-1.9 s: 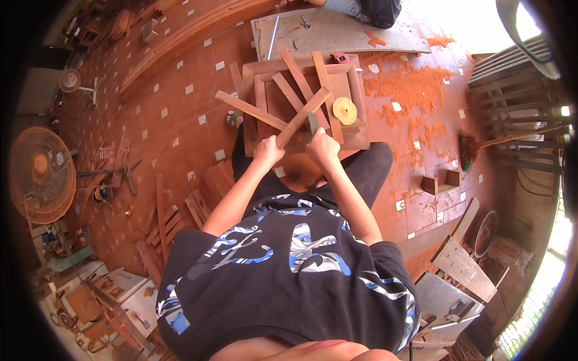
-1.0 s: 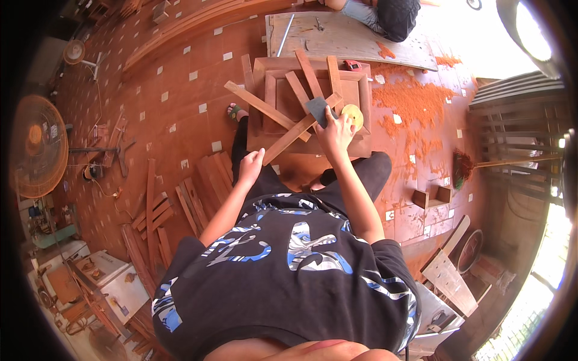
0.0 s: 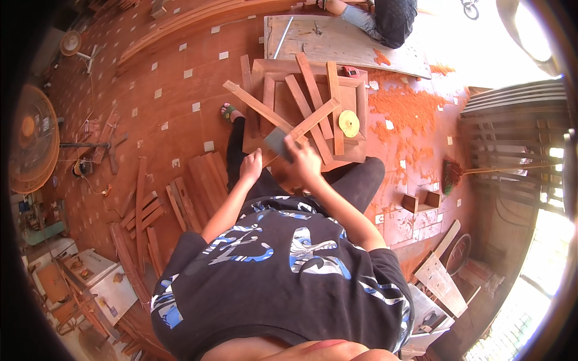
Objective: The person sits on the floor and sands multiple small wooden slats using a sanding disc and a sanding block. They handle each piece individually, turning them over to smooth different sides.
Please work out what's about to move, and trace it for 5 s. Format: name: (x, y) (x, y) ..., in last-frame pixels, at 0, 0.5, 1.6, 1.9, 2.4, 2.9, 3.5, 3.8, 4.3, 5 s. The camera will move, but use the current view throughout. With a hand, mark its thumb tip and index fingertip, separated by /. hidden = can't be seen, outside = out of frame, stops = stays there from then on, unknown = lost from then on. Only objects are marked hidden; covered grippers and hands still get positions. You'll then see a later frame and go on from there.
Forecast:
metal scraper with black handle: (280, 143) (314, 118) (269, 159) (321, 113) (275, 148) (316, 118) (313, 129) (311, 129) (283, 143) (279, 143)
left hand: (260, 148)/(261, 156) (257, 146)/(259, 157) (254, 147)/(257, 157) (255, 146)/(256, 157) (256, 147)/(257, 156) (252, 142)/(258, 153) (253, 135)/(258, 135) (254, 139)/(257, 137) (257, 139)/(267, 143) (261, 141)/(263, 151)
right hand: (288, 162)/(290, 136) (311, 136)/(321, 115) (279, 173)/(279, 148) (318, 130)/(328, 110) (285, 164)/(284, 138) (314, 135)/(326, 113) (312, 145)/(323, 123) (310, 147)/(320, 125) (290, 160)/(294, 137) (289, 157)/(291, 144)

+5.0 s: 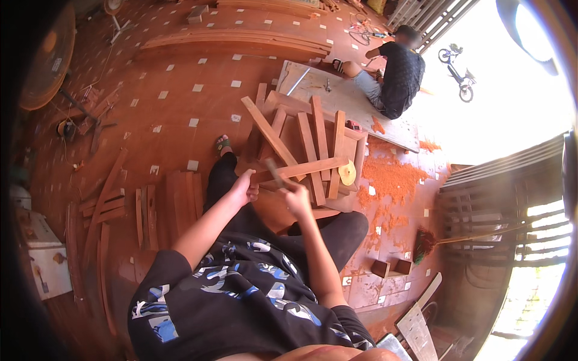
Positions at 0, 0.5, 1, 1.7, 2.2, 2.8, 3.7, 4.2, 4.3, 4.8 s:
metal scraper with black handle: (275, 173) (260, 177) (291, 171) (272, 176) (305, 173) (321, 170) (260, 179) (302, 171) (272, 175) (323, 169)
right hand: (282, 189)/(285, 178) (268, 196)/(275, 172) (291, 191)/(303, 171) (281, 197)/(288, 174) (301, 192)/(316, 173) (312, 189)/(329, 172) (265, 199)/(274, 175) (298, 191)/(315, 171) (277, 195)/(289, 171) (313, 185)/(332, 170)

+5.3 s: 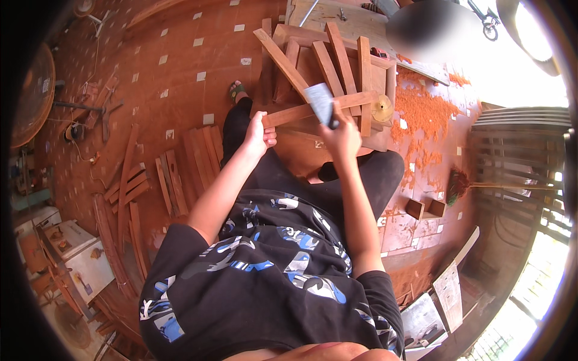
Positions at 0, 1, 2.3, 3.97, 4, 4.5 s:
metal scraper with black handle: (321, 104) (346, 104) (353, 103) (337, 103) stops
left hand: (265, 110)/(268, 121) (263, 112)/(268, 122) (263, 111)/(268, 122) (258, 111)/(269, 124) (257, 111)/(269, 125) (327, 193)/(323, 188)
right hand: (321, 126)/(335, 104) (337, 124)/(356, 104) (344, 122)/(364, 103) (335, 124)/(351, 102) stops

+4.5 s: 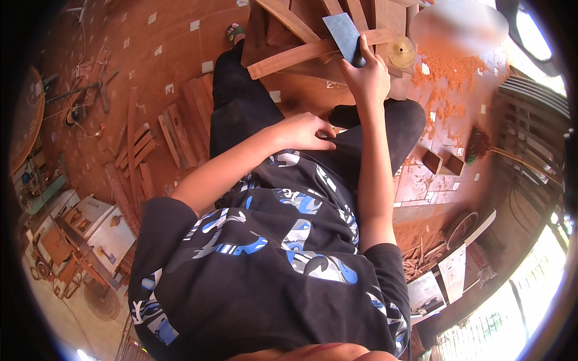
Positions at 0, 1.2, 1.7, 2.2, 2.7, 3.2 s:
metal scraper with black handle: (345, 38) (318, 48) (354, 43) (358, 43) (326, 43) (302, 50)
left hand: (335, 146)/(331, 138) (325, 118)/(324, 117) (322, 85)/(318, 91) (314, 76)/(312, 84) (307, 72)/(309, 78) (296, 57)/(307, 62)
right hand: (343, 61)/(363, 37) (323, 74)/(337, 41) (344, 68)/(369, 43) (348, 67)/(372, 42) (327, 69)/(345, 41) (308, 78)/(321, 45)

